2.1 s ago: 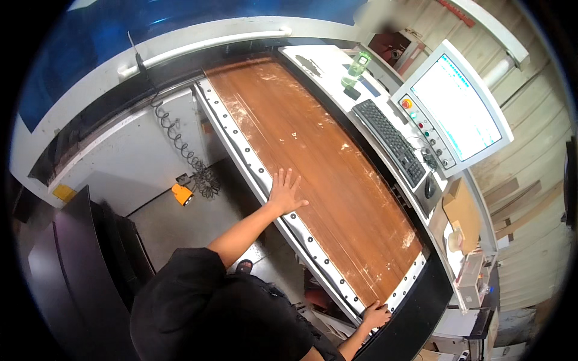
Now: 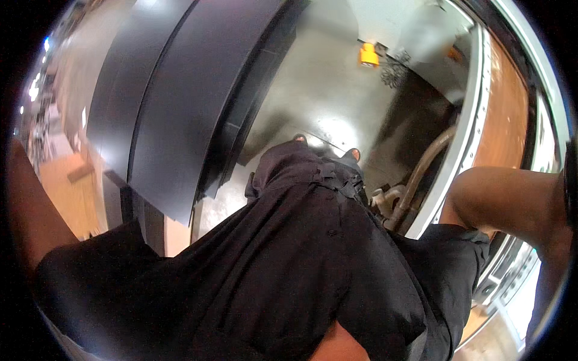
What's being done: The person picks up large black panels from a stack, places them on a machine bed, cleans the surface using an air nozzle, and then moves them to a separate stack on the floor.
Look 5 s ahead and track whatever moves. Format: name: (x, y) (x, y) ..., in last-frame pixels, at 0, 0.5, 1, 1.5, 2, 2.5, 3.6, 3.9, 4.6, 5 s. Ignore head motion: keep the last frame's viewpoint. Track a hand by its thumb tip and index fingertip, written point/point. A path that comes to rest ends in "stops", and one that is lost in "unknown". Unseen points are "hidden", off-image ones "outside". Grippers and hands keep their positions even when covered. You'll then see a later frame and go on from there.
large black panel: (194, 99) (194, 99) (194, 99) (194, 79) (188, 82) (138, 84) (170, 74) (166, 66) (173, 76) (184, 65)

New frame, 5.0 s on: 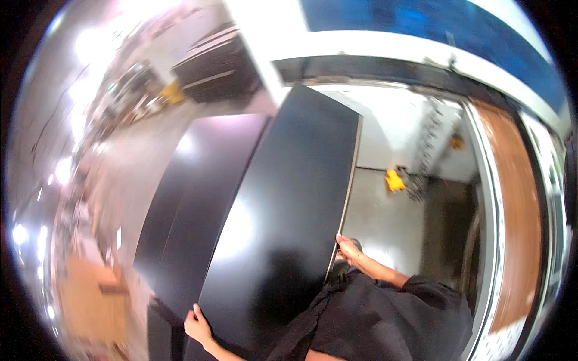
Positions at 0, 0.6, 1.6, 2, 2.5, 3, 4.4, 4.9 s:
large black panel: (275, 230) (369, 207) (435, 189) (442, 192) (463, 202) (500, 229) (522, 206) (528, 199)
left hand: (195, 303)/(197, 315) (231, 242)/(225, 255) (372, 166)/(357, 177) (385, 160)/(378, 162) (413, 182)/(412, 174) (454, 238)/(451, 219) (505, 197)/(509, 187) (515, 194)/(517, 183)
right hand: (336, 234)/(330, 238) (403, 244)/(395, 244) (467, 216)/(456, 221) (396, 270)/(388, 269) (442, 275)/(440, 276) (485, 311)/(491, 312) (483, 289)/(491, 287) (502, 283)/(509, 280)

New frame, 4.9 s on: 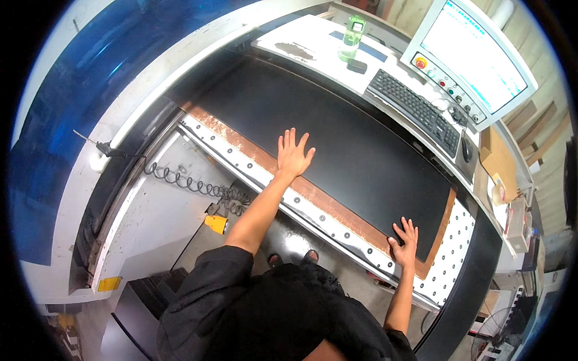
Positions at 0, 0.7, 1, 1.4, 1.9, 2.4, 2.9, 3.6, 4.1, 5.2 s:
large black panel: (336, 146) (331, 143) (328, 148) (324, 142) (328, 136) (342, 149) (344, 151) (339, 151) (345, 158) (306, 151)
brown wooden board: (312, 194) (312, 194) (312, 194) (312, 194) (312, 194) (312, 194) (312, 194) (309, 190) (311, 194) (288, 178)
left hand: (314, 150)/(307, 133) (309, 143)/(302, 127) (304, 141)/(298, 126) (295, 142)/(291, 131) (257, 162)/(237, 136) (254, 164)/(237, 137) (250, 156)/(235, 137) (248, 138)/(224, 122) (251, 142)/(227, 125) (248, 145)/(223, 127)
right hand: (389, 240)/(394, 226) (385, 233)/(389, 220) (382, 230)/(385, 218) (380, 229)/(386, 218) (335, 219)/(340, 204) (333, 220)/(341, 209) (336, 218)/(347, 209) (425, 266)/(428, 272) (429, 270)/(429, 275) unknown

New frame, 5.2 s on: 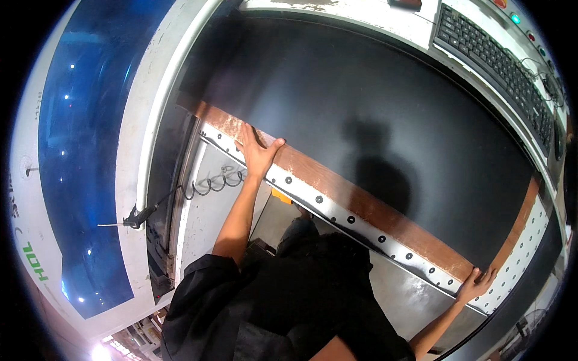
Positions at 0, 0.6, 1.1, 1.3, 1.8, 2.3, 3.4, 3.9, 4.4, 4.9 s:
large black panel: (361, 117) (367, 112) (373, 110) (375, 115) (402, 134) outside stops
large black panel with drilled holes: (519, 302) (519, 302) (519, 302) (519, 302) (519, 302) (519, 302) (519, 302) (519, 302) (490, 287) (496, 280)
left hand: (283, 140)/(247, 123) (284, 139)/(248, 123) (285, 138)/(249, 123) (285, 138)/(249, 123) (289, 129)/(251, 114) (289, 132)/(269, 110) (424, 325)/(436, 321) (456, 356)/(464, 355) (448, 354)/(461, 352) (448, 354)/(461, 352)

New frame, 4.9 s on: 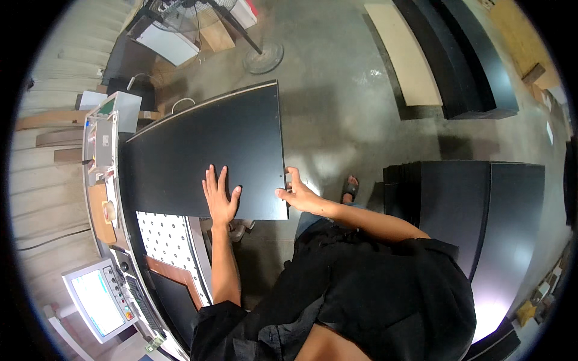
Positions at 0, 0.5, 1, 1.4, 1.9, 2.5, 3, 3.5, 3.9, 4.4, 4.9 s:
large black panel with drilled holes: (203, 158) (202, 159) (199, 162) (202, 162) (223, 158) (252, 146) (270, 148) (262, 140) (246, 163) (250, 158) (278, 132)
left hand: (241, 185)/(226, 166) (241, 184)/(226, 167) (240, 182)/(225, 165) (242, 181)/(225, 165) (286, 170)/(267, 154) (191, 130)/(180, 123) (157, 129)/(155, 130) (156, 133)/(154, 138) (166, 137)/(166, 144) (178, 130)/(178, 138) (168, 154)/(170, 165)
right hand: (277, 189)/(285, 173) (275, 185)/(285, 171) (276, 172)/(281, 166) (277, 168)/(278, 162) (330, 153)/(328, 145) (414, 155)/(390, 145) (371, 178)/(353, 162) (309, 170)/(300, 171) (356, 146)/(345, 145) (375, 123)/(365, 123) (357, 94)/(346, 101)

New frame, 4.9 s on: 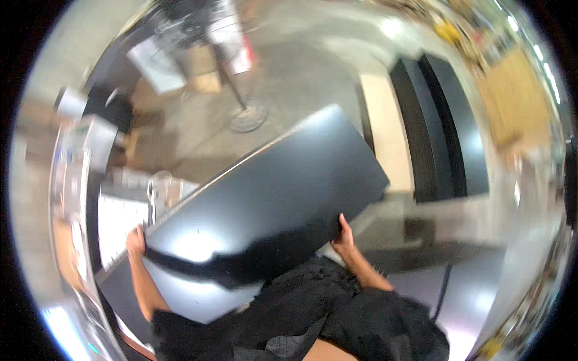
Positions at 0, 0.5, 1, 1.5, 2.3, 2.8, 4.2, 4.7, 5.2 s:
large black panel with drilled holes: (253, 221) (266, 186) (308, 168) (377, 157) (440, 138) (446, 134) (446, 132) (436, 129) (444, 132)
left hand: (139, 222)/(139, 231) (138, 223)/(138, 230) (168, 180)/(161, 186) (289, 104)/(276, 110) (404, 64)/(396, 64) (440, 79)/(435, 77) (453, 88)/(449, 85) (410, 61)/(401, 60) (417, 76)/(408, 72)
right hand: (343, 213)/(329, 212) (343, 172)/(330, 177) (379, 169)/(367, 171) (442, 181)/(433, 178) (469, 209)/(463, 204) (460, 220)/(453, 217) (441, 172)/(437, 169) (442, 168)/(436, 165) (449, 178)/(445, 172)

